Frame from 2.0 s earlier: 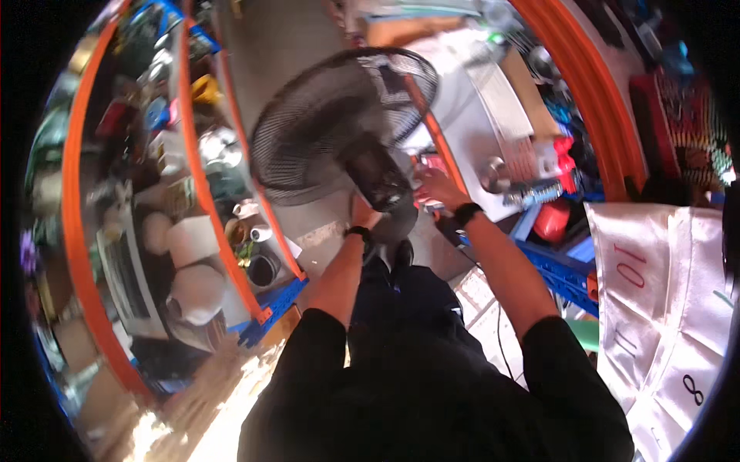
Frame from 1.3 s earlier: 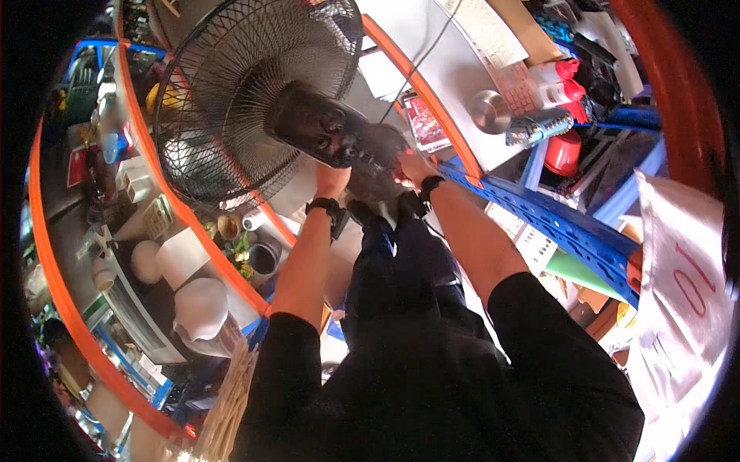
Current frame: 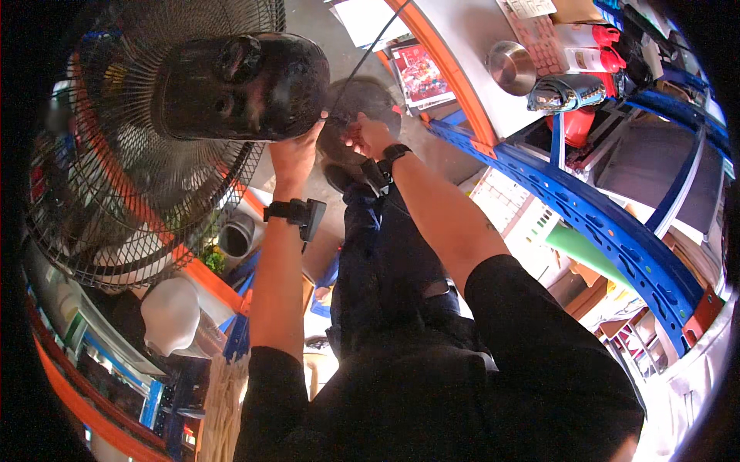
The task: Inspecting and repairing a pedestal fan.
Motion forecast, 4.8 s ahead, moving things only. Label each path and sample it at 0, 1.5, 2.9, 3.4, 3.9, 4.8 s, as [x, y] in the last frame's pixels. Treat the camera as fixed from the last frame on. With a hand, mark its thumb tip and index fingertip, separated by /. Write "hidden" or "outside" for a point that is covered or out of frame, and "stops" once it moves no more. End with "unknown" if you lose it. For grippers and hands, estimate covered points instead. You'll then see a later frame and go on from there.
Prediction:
black pedestal fan: [171, 92] [249, 84] [248, 91] [254, 76] [253, 79] [251, 61]
left hand: [323, 126]/[315, 113] [349, 111]/[334, 103] [346, 117]/[332, 108] [351, 112]/[331, 102] [344, 110]/[326, 102] [347, 106]/[320, 91]
right hand: [359, 112]/[345, 127] [402, 57]/[408, 30] [293, 84]/[270, 46] [311, 58]/[287, 39] [301, 71]/[269, 55] [296, 80]/[272, 65]

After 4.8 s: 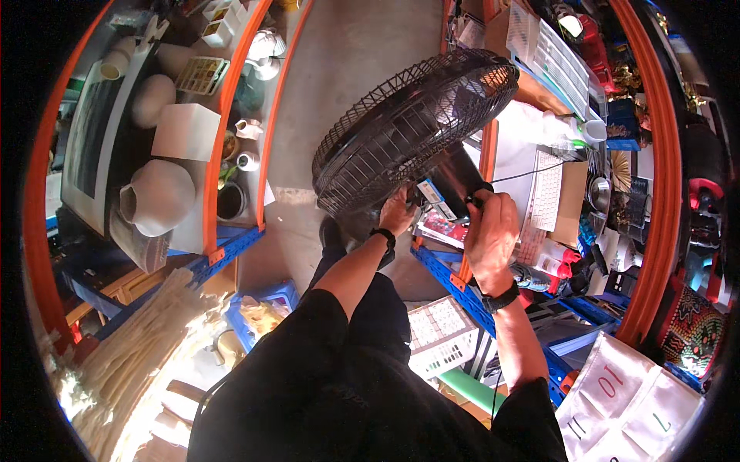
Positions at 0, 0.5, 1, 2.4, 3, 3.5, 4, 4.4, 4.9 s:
black pedestal fan: [425, 146] [426, 142] [430, 150] [447, 163] [422, 139] [403, 114] [408, 112] [419, 108] [433, 105]
left hand: [416, 204]/[410, 183] [418, 200]/[412, 180] [426, 200]/[419, 192] [425, 184]/[442, 179] [429, 191]/[420, 168] [425, 172]/[419, 154] [419, 172]/[403, 151] [413, 177]/[396, 155] [403, 174]/[395, 158]
right hand: [478, 204]/[482, 195] [465, 184]/[490, 159] [463, 179]/[449, 169] [462, 205]/[454, 190] [446, 180]/[440, 168] [429, 150]/[430, 145] [418, 161]/[438, 136] [453, 142]/[462, 132] [495, 134]/[482, 128]

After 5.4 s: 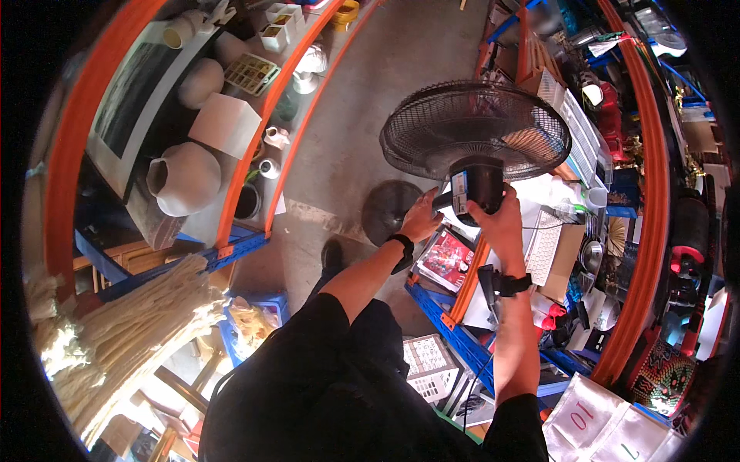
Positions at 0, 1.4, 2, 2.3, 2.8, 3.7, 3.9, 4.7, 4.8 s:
black pedestal fan: [472, 152] [398, 182] [433, 175] [459, 172] [465, 169] [465, 162] [478, 173] stops
left hand: [441, 215]/[436, 190] [409, 233]/[411, 216] [430, 224]/[431, 213] [443, 219]/[440, 212] [320, 246]/[320, 243] [328, 243]/[328, 245] [308, 256]/[305, 258] [322, 232]/[321, 233] [321, 236]/[321, 239]
right hand: [475, 202]/[500, 186] [395, 247]/[435, 205] [436, 232]/[469, 199] [458, 225]/[490, 201] [456, 212]/[487, 188] [456, 210]/[496, 195] [465, 218]/[504, 205] [460, 225]/[496, 215] [460, 219]/[496, 208]

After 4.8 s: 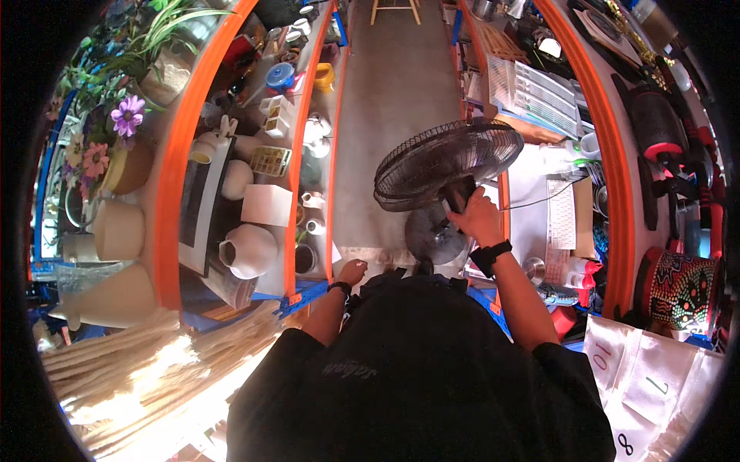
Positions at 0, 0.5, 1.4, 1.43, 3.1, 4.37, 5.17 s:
black pedestal fan: [451, 178] [439, 172] [396, 198] [398, 199] [405, 222] [428, 178] [421, 171]
left hand: [364, 267]/[366, 270] [376, 269]/[375, 264] [433, 249]/[435, 238] [435, 250]/[437, 239] [443, 259]/[445, 248] [453, 232]/[453, 222] [456, 220]/[456, 210]
right hand: [452, 217]/[480, 196] [440, 209]/[470, 186] [463, 245]/[458, 249] [462, 244]/[457, 249] [451, 229]/[448, 241] [423, 240]/[426, 235] [433, 226]/[436, 223]

